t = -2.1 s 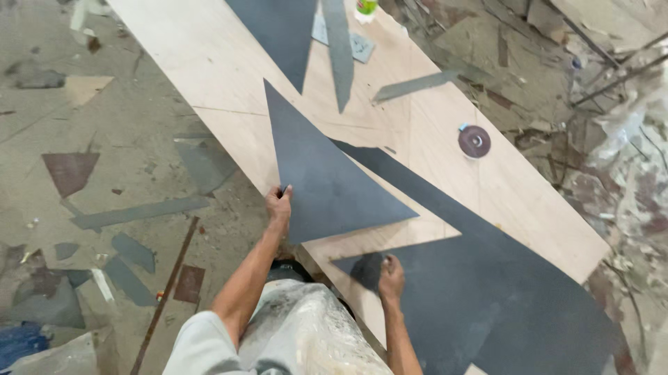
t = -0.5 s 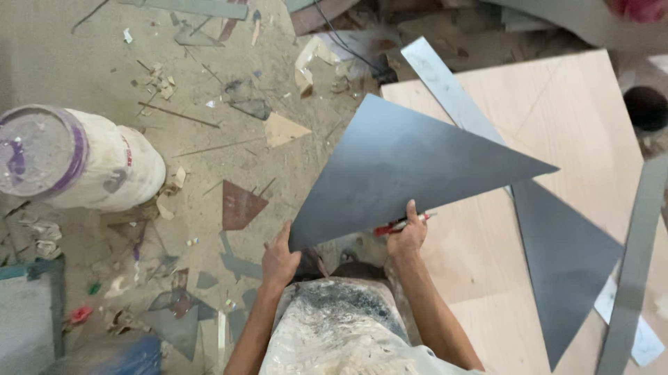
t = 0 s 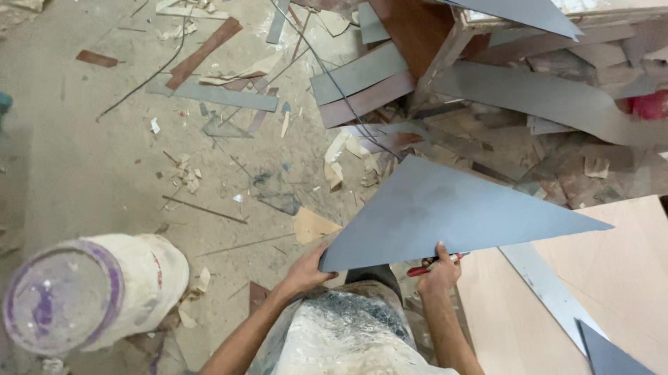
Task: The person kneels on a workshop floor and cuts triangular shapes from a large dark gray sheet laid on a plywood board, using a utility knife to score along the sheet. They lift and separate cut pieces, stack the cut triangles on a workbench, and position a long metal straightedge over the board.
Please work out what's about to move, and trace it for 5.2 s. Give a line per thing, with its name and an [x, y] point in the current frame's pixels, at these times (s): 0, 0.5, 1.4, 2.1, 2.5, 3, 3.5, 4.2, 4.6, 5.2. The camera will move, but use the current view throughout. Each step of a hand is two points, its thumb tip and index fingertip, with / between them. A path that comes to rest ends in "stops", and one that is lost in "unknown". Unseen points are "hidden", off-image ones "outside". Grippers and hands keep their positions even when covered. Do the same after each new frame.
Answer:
dark gray triangular laminate piece: [444, 217] [425, 66] outside outside outside outside outside outside outside outside
red and white utility knife: [436, 265] [394, 23] outside outside outside outside stops
stack of dark gray triangles: [527, 12] [527, 12] [527, 12] [527, 12] [527, 12] outside outside outside outside outside
left hand: [335, 274]/[329, 242] [314, 125]/[309, 97] outside outside outside outside outside outside outside outside
right hand: [441, 244]/[446, 244] [392, 94]/[396, 97] outside outside outside outside outside outside outside outside

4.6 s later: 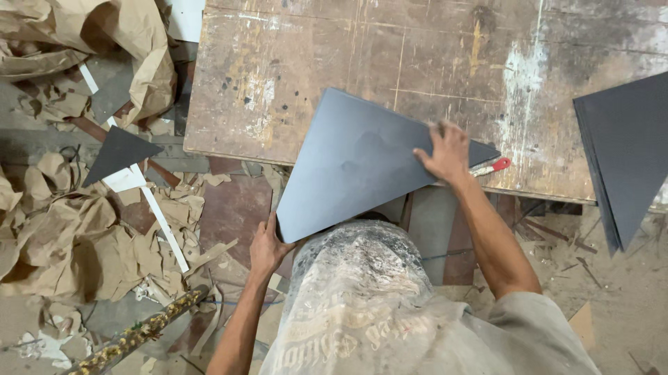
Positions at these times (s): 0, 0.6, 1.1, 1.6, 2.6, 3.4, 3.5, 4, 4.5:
dark gray triangular laminate piece: [367, 159] [333, 140] [310, 98] [303, 97] [307, 88] [334, 92] [348, 106] [364, 131] [361, 129]
stack of dark gray triangles: [367, 161] [333, 146] [303, 105] [298, 105] [302, 95] [335, 97] [348, 110] [365, 133] [364, 132]
left hand: [298, 244]/[274, 211] [245, 185]/[239, 178] [211, 57]/[214, 33] [236, 90]/[234, 70] [250, 89]/[232, 71] [208, 143]/[237, 110] [208, 169]/[250, 143] [305, 224]/[275, 184] [293, 215]/[265, 175]
right hand: [414, 153]/[427, 129] [411, 149]/[391, 133] [374, 122]/[379, 99] [369, 127]/[380, 91] [361, 108]/[366, 83] [385, 112]/[372, 99] [381, 128]/[372, 117] [382, 164]/[369, 147] [448, 167]/[464, 153]

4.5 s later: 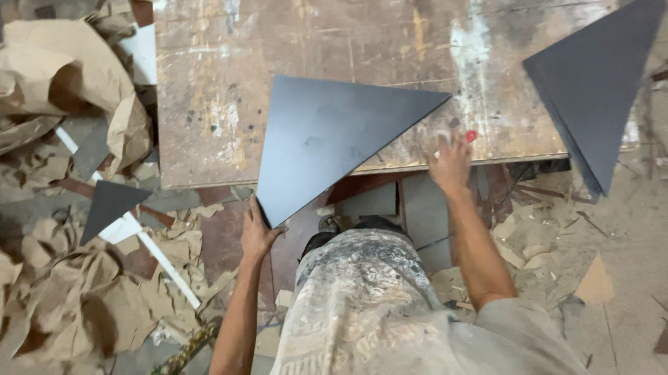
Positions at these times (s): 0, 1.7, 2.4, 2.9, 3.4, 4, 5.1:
dark gray triangular laminate piece: [332, 133] [338, 114] hidden hidden hidden hidden hidden
red and white utility knife: [460, 142] [511, 325] outside outside outside outside outside
stack of dark gray triangles: [332, 135] [337, 117] hidden hidden hidden hidden hidden
left hand: [284, 229]/[249, 197] [316, 191]/[319, 195] [486, 270]/[467, 263] outside outside outside outside
right hand: [422, 151]/[434, 135] [499, 312]/[497, 311] outside outside outside outside outside

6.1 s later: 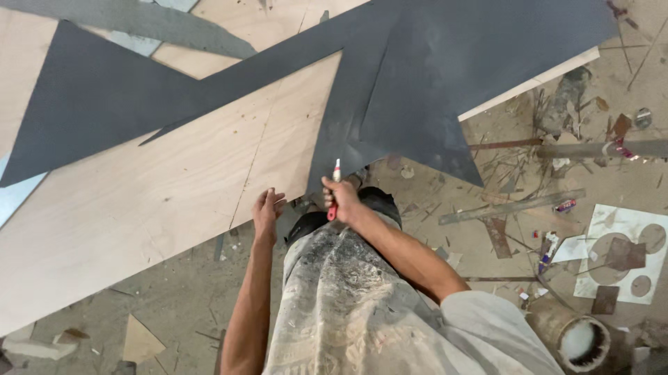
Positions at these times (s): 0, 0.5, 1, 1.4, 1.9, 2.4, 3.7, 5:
red and white utility knife: [335, 190] [341, 177] [443, 169] [441, 134] [350, 195] [363, 182] [397, 153] [398, 159]
large dark gray laminate sheet: [480, 47] [463, 63] [464, 55] [490, 43] [449, 61] [438, 67] [431, 64] [432, 65]
dark gray triangular template: [423, 104] [423, 104] [402, 114] [397, 84] [344, 139] [326, 147] [339, 126] [340, 126]
left hand: [271, 186]/[275, 185] [285, 181]/[280, 177] [283, 192]/[270, 184] [282, 191]/[269, 184] [290, 189]/[276, 181] [297, 210]/[275, 183] [281, 213]/[270, 201] [276, 212]/[270, 203]
right hand: [320, 173]/[325, 182] [329, 178]/[329, 185] [423, 163]/[439, 169] [420, 135]/[425, 135] [329, 182]/[332, 188] [347, 172]/[345, 176] [383, 148]/[387, 154] [384, 147]/[389, 151]

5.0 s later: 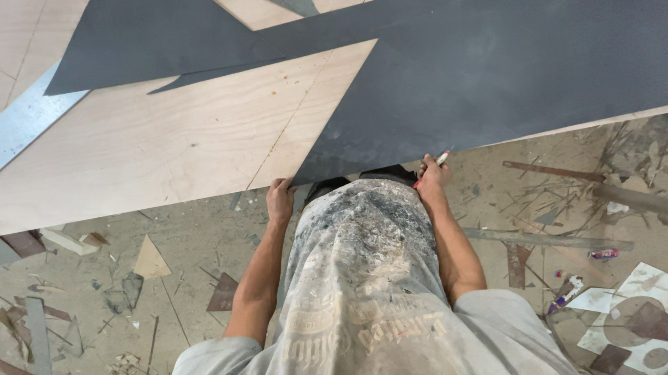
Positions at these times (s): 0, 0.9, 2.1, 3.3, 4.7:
red and white utility knife: [438, 162] [431, 154] [428, 156] [494, 147] [512, 140]
large dark gray laminate sheet: [511, 68] [509, 72] [506, 86] [513, 69] [523, 58]
dark gray triangular template: [381, 123] [372, 120] [370, 122] [361, 128] [373, 124]
left hand: [296, 184]/[293, 174] [282, 173]/[280, 163] [274, 176]/[276, 164] [266, 187]/[266, 174] [276, 191]/[262, 175]
right hand: [426, 145]/[431, 151] [418, 138]/[422, 142] [417, 140]/[415, 146] [485, 140]/[493, 145] [493, 136]/[502, 139]

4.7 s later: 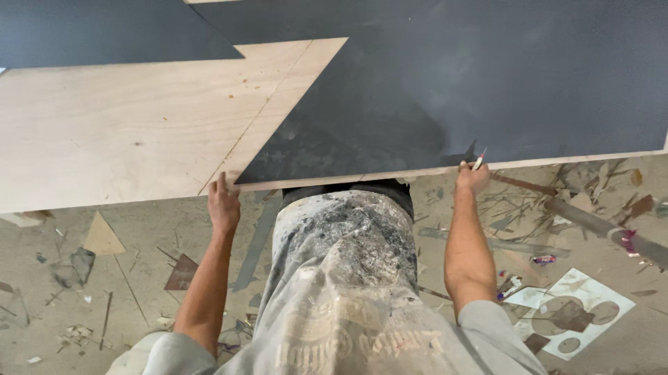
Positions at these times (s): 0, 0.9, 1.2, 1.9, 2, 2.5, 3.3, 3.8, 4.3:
red and white utility knife: [478, 162] [459, 137] [372, 56] [361, 58] [362, 58] [368, 64] [362, 55] [367, 58] [427, 129]
large dark gray laminate sheet: [501, 83] [490, 63] stops
dark gray triangular template: [344, 130] [335, 131] [341, 137] [348, 138] [348, 139] [347, 138] [345, 136] [348, 138] [338, 146]
left hand: [236, 189]/[222, 172] [372, 122]/[339, 68] [373, 127]/[347, 69] [363, 122]/[354, 74] [363, 120]/[354, 73] [363, 125]/[356, 76] stops
right hand: [461, 156]/[469, 160] [450, 142]/[457, 136] [369, 55]/[379, 67] [361, 61]/[373, 69] [362, 61]/[374, 69] [372, 74]/[387, 76] [360, 59]/[372, 62] [366, 64]/[379, 67] [424, 133]/[439, 133]

